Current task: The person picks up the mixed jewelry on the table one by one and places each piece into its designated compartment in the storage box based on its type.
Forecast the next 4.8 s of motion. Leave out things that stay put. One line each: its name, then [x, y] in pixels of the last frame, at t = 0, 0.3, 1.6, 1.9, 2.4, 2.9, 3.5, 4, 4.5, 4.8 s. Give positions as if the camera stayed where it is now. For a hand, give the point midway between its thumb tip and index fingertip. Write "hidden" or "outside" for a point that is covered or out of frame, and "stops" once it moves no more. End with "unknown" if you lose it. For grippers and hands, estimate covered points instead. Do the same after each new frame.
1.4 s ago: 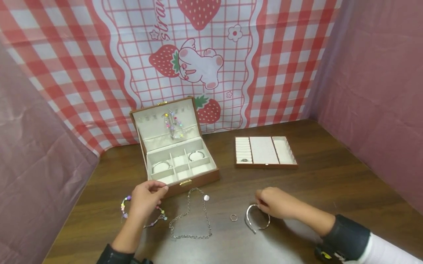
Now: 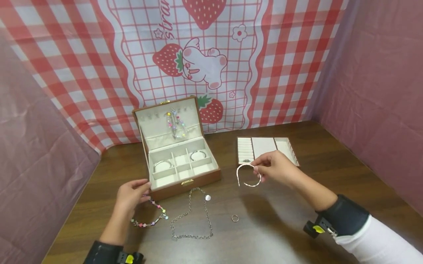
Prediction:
silver open bangle: [249, 175] [245, 170] [195, 155] [181, 158] [164, 168] [164, 180] stops
right hand: [257, 168] [253, 163] [205, 149] [192, 152] [176, 162] [173, 172] [176, 171] [192, 161] [198, 163] [208, 168]

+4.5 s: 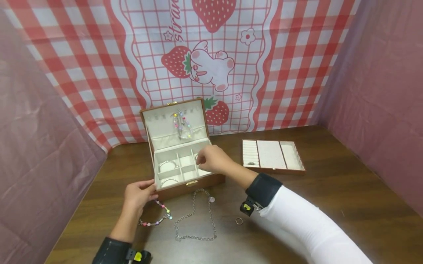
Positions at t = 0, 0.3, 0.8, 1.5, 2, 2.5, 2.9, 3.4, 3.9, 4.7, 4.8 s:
small silver ring: [239, 221] [239, 221] [239, 221] [239, 221] [239, 221] [240, 221] [238, 200] [248, 184] [264, 172] [263, 157] [261, 155]
left hand: [160, 183] [160, 184] [160, 183] [160, 182] [176, 185] [184, 185] [194, 185] [219, 182] [241, 178] [247, 165] [247, 166]
right hand: [204, 165] [213, 170] [225, 185] [244, 212] [245, 218] [244, 216] [243, 198] [253, 183] [268, 171] [266, 156] [264, 155]

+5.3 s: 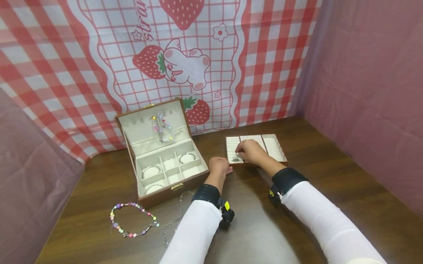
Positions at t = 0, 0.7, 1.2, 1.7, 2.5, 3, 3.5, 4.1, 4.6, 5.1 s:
left hand: [232, 162] [232, 161] [233, 162] [232, 162] [232, 162] [232, 162] [232, 162] [232, 162] [233, 164] [236, 169]
right hand: [241, 153] [240, 154] [243, 156] [243, 154] [242, 156] [243, 155] [243, 156] [252, 153] [258, 156] [256, 159]

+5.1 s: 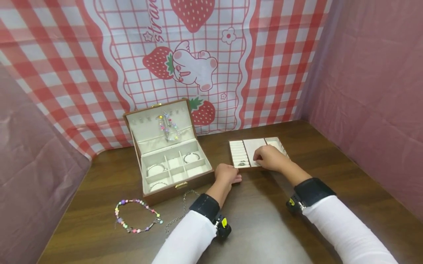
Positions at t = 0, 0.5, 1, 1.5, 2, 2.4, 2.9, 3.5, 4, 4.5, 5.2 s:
silver chain necklace with round pendant: [178, 216] [178, 216] [178, 216] [178, 216] [178, 216] [178, 216] [179, 221] [174, 216] [178, 180] [177, 150] [188, 139]
left hand: [240, 170] [239, 177] [223, 180] [195, 184] [171, 194] [162, 200] [148, 193] [148, 185] [149, 184] [149, 184] [153, 188]
right hand: [260, 161] [253, 169] [240, 178] [218, 190] [197, 200] [187, 209] [188, 211] [183, 195] [187, 158] [183, 122] [189, 109]

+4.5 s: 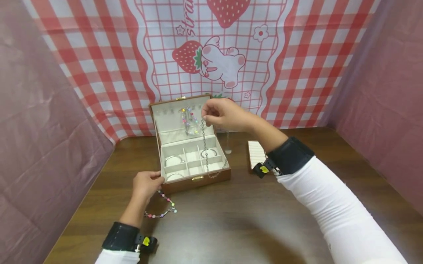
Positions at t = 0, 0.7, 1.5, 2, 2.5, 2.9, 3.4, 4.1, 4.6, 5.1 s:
silver chain necklace with round pendant: [213, 149] [219, 138] [205, 123] stops
right hand: [209, 119] [215, 106] [207, 94] [207, 95] [208, 106] [209, 106] [210, 104] [214, 113] [220, 123] [219, 139]

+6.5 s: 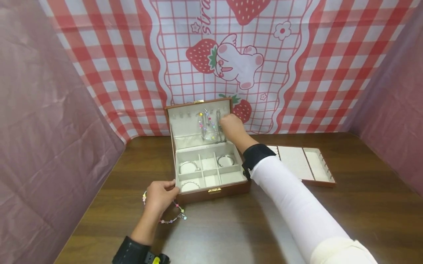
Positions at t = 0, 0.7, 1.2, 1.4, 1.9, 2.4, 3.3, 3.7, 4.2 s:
right hand: [229, 126] [227, 130] [229, 133] [226, 142] [228, 137] [227, 112] [229, 135] [227, 133] [230, 129]

